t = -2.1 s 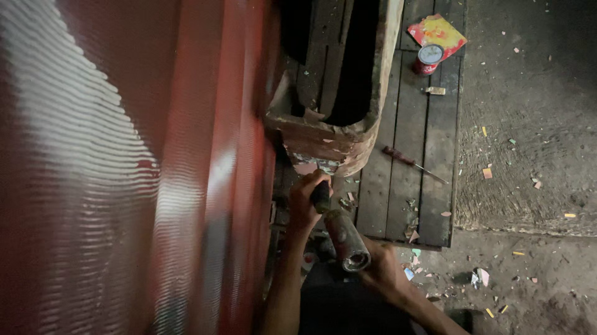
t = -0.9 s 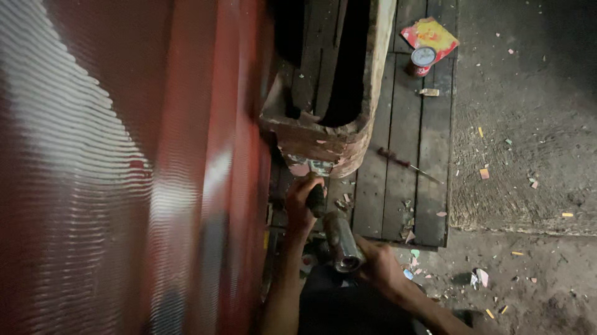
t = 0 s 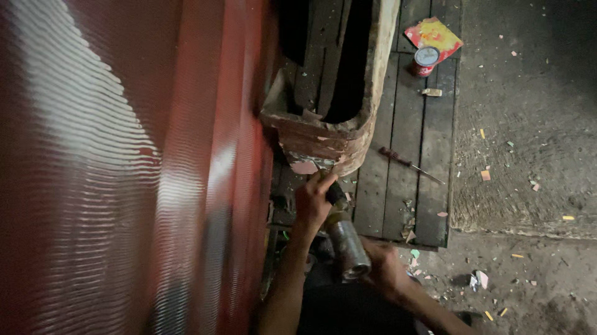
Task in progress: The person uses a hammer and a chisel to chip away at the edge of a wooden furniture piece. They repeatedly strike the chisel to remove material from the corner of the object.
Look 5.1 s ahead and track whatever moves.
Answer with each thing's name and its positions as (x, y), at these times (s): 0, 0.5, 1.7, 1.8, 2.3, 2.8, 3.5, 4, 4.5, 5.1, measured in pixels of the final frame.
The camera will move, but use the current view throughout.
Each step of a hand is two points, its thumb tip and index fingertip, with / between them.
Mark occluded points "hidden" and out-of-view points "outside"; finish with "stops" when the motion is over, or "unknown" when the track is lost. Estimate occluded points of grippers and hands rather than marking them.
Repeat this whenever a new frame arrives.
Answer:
metal-headed hammer: (348, 248) (362, 237) (360, 232) (361, 233) (361, 245) (358, 249) (349, 238) (344, 246) (342, 241) (350, 249)
black-handled chisel: (333, 192) (334, 187) (325, 196) (326, 197) (325, 195) (325, 197) (300, 202) (297, 207) (307, 207) (324, 201)
left hand: (335, 189)/(335, 173) (330, 193)/(334, 166) (318, 186)/(325, 176) (316, 189)/(325, 176) (311, 193)/(324, 175) (317, 197)/(324, 177) (299, 192)/(304, 185) (305, 203)/(305, 195) (309, 204)/(312, 192) (317, 201)/(323, 179)
right hand: (355, 270)/(349, 242) (368, 260)/(362, 242) (360, 250)/(365, 241) (363, 250)/(364, 241) (364, 257)/(363, 246) (361, 263)/(358, 251) (357, 249)/(349, 227) (358, 267)/(350, 248) (347, 260)/(347, 250) (343, 271)/(347, 254)

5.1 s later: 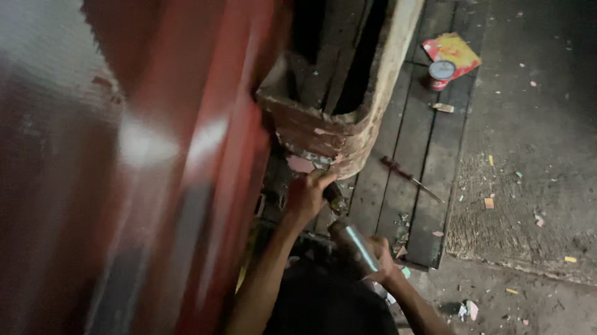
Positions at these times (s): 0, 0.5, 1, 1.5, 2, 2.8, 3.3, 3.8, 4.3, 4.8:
metal-headed hammer: (355, 248) (365, 240) (412, 295) (357, 232) (359, 240) (366, 269) (361, 240) (354, 250) (347, 240) (382, 292)
black-handled chisel: (333, 195) (332, 191) (329, 193) (323, 191) (328, 189) (322, 187) (308, 198) (324, 186) stops
left hand: (326, 194)/(335, 171) (327, 185)/(334, 171) (325, 192)/(331, 174) (316, 184)/(325, 174) (326, 187)/(331, 172) (320, 186)/(330, 170) (316, 192)/(316, 179) (321, 184)/(329, 168) (323, 179)/(326, 172) (323, 181)/(328, 174)
right hand: (345, 271)/(351, 253) (375, 226)/(345, 223) (372, 271)/(366, 248) (349, 241)/(348, 237) (347, 257)/(355, 234) (356, 278)/(357, 257) (348, 253)/(357, 230) (350, 267)/(348, 250) (342, 255)/(343, 238) (363, 276)/(358, 263)

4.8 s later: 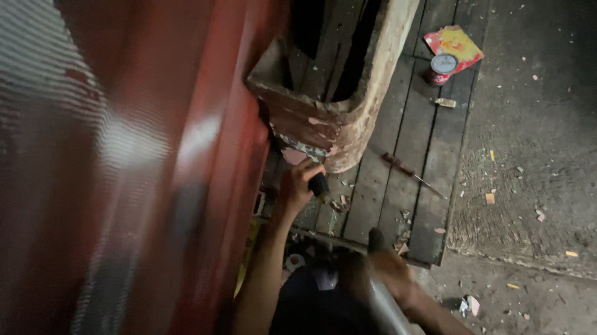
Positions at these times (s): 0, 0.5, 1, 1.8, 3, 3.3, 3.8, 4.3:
metal-headed hammer: (378, 293) (359, 228) (360, 237) (373, 286) (354, 244) (353, 240) (350, 217) (355, 249)
black-handled chisel: (318, 184) (304, 196) (326, 188) (321, 187) (329, 183) (326, 183) (318, 185) (326, 181)
left hand: (318, 181)/(322, 173) (304, 187)/(310, 179) (322, 183)/(328, 174) (320, 177)/(325, 172) (324, 176)/(330, 168) (323, 174)/(329, 168) (325, 172)/(326, 170) (323, 177)/(329, 168)
right hand: (359, 276)/(354, 263) (358, 244)/(358, 239) (355, 250)/(355, 247) (356, 262)/(355, 249) (354, 263)/(353, 254) (354, 260)/(354, 253) (356, 237)/(359, 230) (350, 262)/(355, 253)

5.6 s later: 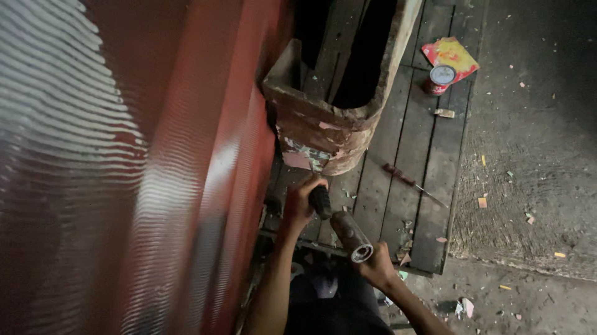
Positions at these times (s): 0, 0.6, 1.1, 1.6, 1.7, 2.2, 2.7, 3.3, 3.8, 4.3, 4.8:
metal-headed hammer: (352, 237) (351, 237) (380, 192) (401, 143) (411, 138) (401, 127) (404, 128) (452, 146) (450, 146) (428, 192) (401, 225)
black-handled chisel: (320, 198) (301, 189) (300, 194) (301, 163) (304, 154) (288, 133) (287, 130) (330, 148) (323, 150) (311, 194) (338, 196)
worn wooden furniture frame: (347, 115) (347, 115) (347, 115) (351, 111) (358, 110) (356, 115) (360, 125) (396, 146) (394, 138) (392, 132) (392, 132)
left hand: (322, 193)/(325, 184) (311, 176)/(312, 175) (320, 189)/(314, 186) (323, 148)/(304, 122) (325, 142)/(299, 108) (312, 129)/(259, 93) (308, 124)/(290, 113) (354, 141)/(326, 127) (344, 144)/(327, 131) (330, 196)/(318, 180) (350, 202)/(339, 187)
right hand: (351, 253)/(353, 254) (350, 258)/(351, 259) (359, 209)/(363, 199) (357, 151)/(371, 159) (362, 146)/(377, 141) (362, 137)/(374, 132) (371, 142)/(379, 149) (419, 157)/(425, 163) (417, 156)/(421, 165) (401, 200)/(404, 192) (386, 238)/(388, 228)

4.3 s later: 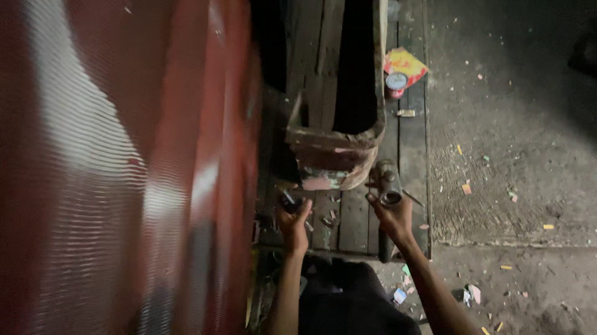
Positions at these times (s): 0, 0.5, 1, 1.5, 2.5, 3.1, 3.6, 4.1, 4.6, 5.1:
metal-headed hammer: (389, 185) (374, 218) (363, 221) (362, 226) (364, 227) (364, 227) (357, 228) (334, 214) (355, 240) (360, 243)
black-handled chisel: (290, 201) (314, 199) (311, 198) (312, 201) (315, 195) (309, 194) (315, 195) (310, 202) (309, 205) (322, 204)
left hand: (306, 200)/(296, 188) (325, 203)/(314, 191) (326, 198)/(311, 190) (330, 198)/(306, 187) (328, 194)/(315, 187) (322, 192)/(316, 185) (328, 191)/(322, 183) (322, 194)/(318, 193) (319, 206)/(312, 197) (332, 205)/(327, 194)
right hand: (368, 195)/(371, 188) (362, 231)/(364, 223) (356, 236)/(355, 228) (355, 242)/(354, 233) (357, 243)/(355, 233) (357, 243)/(355, 234) (357, 246)/(356, 235) (342, 253)/(351, 246) (353, 257)/(360, 256) (358, 261)/(366, 259)

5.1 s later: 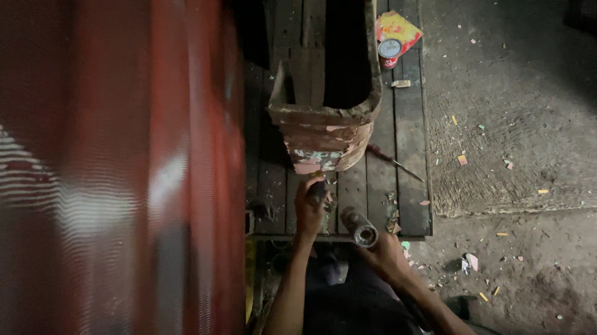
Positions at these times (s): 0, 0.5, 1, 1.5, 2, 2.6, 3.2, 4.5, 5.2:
metal-headed hammer: (360, 229) (336, 227) (328, 214) (325, 245) (338, 237) (340, 285) (366, 220) (329, 217) (329, 240)
black-handled chisel: (318, 190) (320, 188) (306, 189) (309, 181) (314, 172) (320, 177) (314, 194) (318, 184) (321, 186)
left hand: (329, 190)/(322, 179) (327, 186)/(323, 177) (321, 184)/(313, 173) (325, 179)/(313, 168) (327, 174)/(317, 160) (327, 180)/(320, 169) (320, 194)/(315, 186) (318, 184)/(316, 176) (322, 179)/(323, 172)
right hand: (358, 247)/(366, 245) (342, 251)/(345, 244) (336, 246)/(342, 242) (331, 267)/(331, 251) (346, 262)/(349, 252) (339, 269)/(335, 256) (363, 233)/(370, 233) (334, 245)/(336, 236) (341, 263)/(339, 247)

